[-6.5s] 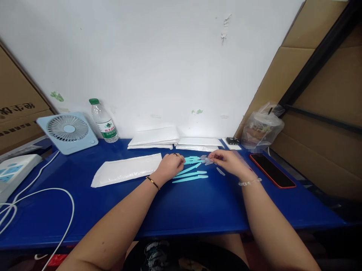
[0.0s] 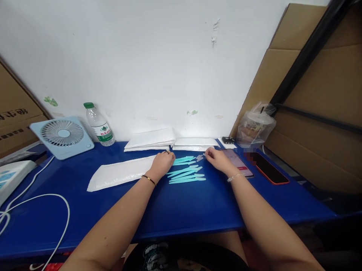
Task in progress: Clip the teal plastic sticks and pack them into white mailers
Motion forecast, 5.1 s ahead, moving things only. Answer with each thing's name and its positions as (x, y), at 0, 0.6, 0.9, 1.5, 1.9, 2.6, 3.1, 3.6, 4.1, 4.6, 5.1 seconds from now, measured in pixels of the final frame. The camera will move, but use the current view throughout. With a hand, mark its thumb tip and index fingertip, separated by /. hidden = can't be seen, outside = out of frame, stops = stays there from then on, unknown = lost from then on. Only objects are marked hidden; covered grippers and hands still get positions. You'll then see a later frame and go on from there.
small clear plastic caps: (200, 158) (201, 156) (199, 157) (199, 156) (199, 155) (199, 154) (199, 153) (199, 155) (198, 156) (203, 150) hidden
left hand: (175, 157)/(173, 160) (174, 156)/(175, 159) (176, 157)/(176, 160) (179, 161)/(178, 165) (178, 163)/(179, 160) (177, 157)/(176, 160) (175, 154)/(175, 156) (177, 155)/(176, 156) (181, 163)/(179, 164) (173, 159)/(174, 161) (175, 157)/(175, 159)
right hand: (207, 156)/(206, 156) (202, 150)/(201, 153) (200, 153)/(199, 156) (199, 155)/(198, 158) (201, 158)/(200, 159) (204, 152)/(202, 152) (203, 152)/(201, 150) (198, 157)/(194, 155) (202, 157)/(197, 157) (203, 154)/(201, 149) (207, 146)/(209, 151)

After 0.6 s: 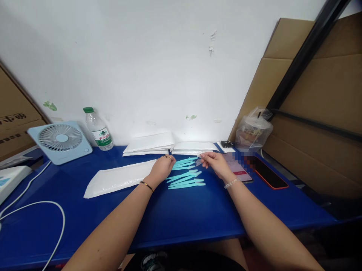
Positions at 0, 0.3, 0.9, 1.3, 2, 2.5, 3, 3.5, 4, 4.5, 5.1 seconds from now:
left hand: (174, 161)/(174, 164) (175, 162)/(175, 165) (178, 166)/(178, 170) (177, 168)/(178, 165) (176, 162)/(176, 165) (174, 159)/(174, 161) (176, 160)/(175, 161) (181, 168)/(179, 169) (173, 164)/(173, 166) (174, 162)/(174, 164) (177, 163)/(176, 164)
right hand: (201, 155)/(200, 157) (199, 158)/(198, 160) (198, 160)/(197, 163) (200, 163)/(200, 164) (203, 157)/(201, 157) (202, 157)/(200, 155) (197, 162)/(193, 160) (201, 162)/(196, 161) (202, 158)/(200, 153) (206, 151)/(208, 155) (199, 154)/(202, 160)

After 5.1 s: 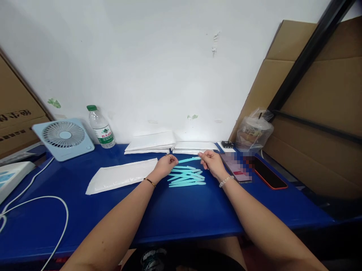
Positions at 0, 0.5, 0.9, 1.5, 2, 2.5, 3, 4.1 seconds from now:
bunch of teal plastic sticks: (187, 175) (189, 175) (190, 182) (195, 178) (201, 178) (193, 173) (199, 177) (188, 178)
white bubble mailer: (122, 175) (122, 175) (122, 175) (122, 175) (122, 175) (122, 175) (122, 175) (163, 159)
left hand: (178, 161)/(177, 163) (186, 185)/(182, 162) (186, 186)/(186, 180) (191, 180)/(190, 174) (204, 184)/(199, 181) (205, 173)/(199, 182) (206, 201)/(202, 189) (155, 146)/(167, 147)
right hand: (200, 153)/(203, 159) (195, 174)/(192, 161) (196, 187)/(192, 182) (203, 178)/(196, 176) (209, 181)/(202, 176) (179, 164)/(174, 162) (196, 167)/(193, 174) (186, 179)/(180, 176)

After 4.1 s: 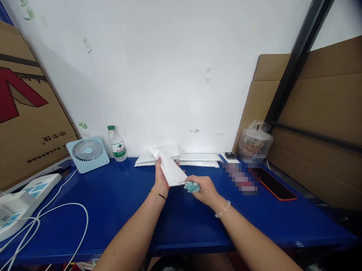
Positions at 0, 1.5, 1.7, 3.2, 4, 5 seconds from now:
bunch of teal plastic sticks: (192, 187) (187, 182) (187, 174) (190, 168) (191, 166) (194, 169)
white bubble mailer: (170, 169) (176, 167) hidden (189, 170) (190, 170) (185, 172)
left hand: (163, 157)/(173, 159) (178, 165)/(178, 171) unknown
right hand: (190, 187)/(185, 185) (178, 186)/(176, 180) (180, 180)/(176, 172) (183, 155)/(192, 162) (184, 170)/(182, 167) (192, 179)/(186, 178)

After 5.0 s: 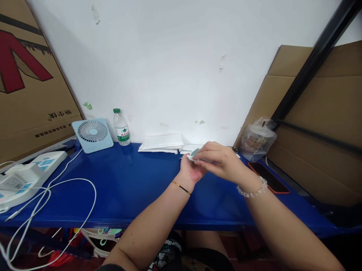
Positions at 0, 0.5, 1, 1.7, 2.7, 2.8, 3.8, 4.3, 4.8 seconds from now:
white bubble mailer: (193, 157) (200, 159) (195, 157) (197, 150) (188, 179) (187, 169) (166, 135) stops
white bubble mailer: (191, 148) (191, 148) (191, 148) (191, 148) (191, 148) (191, 148) (195, 147) (210, 141) (187, 162)
right hand: (200, 163)/(193, 162) (216, 158)/(208, 153) (202, 164)/(200, 161) (208, 151)/(206, 152) (201, 194)/(197, 195) (201, 181)/(196, 180) (204, 149)/(198, 143) (225, 144)/(223, 144) (195, 162)/(190, 160)

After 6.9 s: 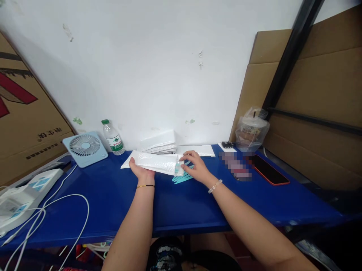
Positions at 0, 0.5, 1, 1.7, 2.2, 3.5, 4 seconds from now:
white bubble mailer: (155, 163) (156, 166) (154, 165) (140, 161) (153, 163) (151, 163) (134, 170)
bunch of teal plastic sticks: (182, 178) (182, 178) (182, 178) (188, 170) (187, 172) (184, 174) (182, 173)
left hand: (133, 158)/(139, 149) (135, 160)/(142, 150) (132, 159)/(137, 150) (118, 166)/(122, 158) (130, 162)/(135, 154) (128, 162)/(132, 155) (116, 168)/(87, 184)
right hand: (183, 164)/(181, 160) (176, 178)/(177, 173) (179, 171)/(177, 169) (198, 163)/(201, 166) (192, 161)/(190, 160) (187, 165)/(186, 166) (190, 185)/(182, 159)

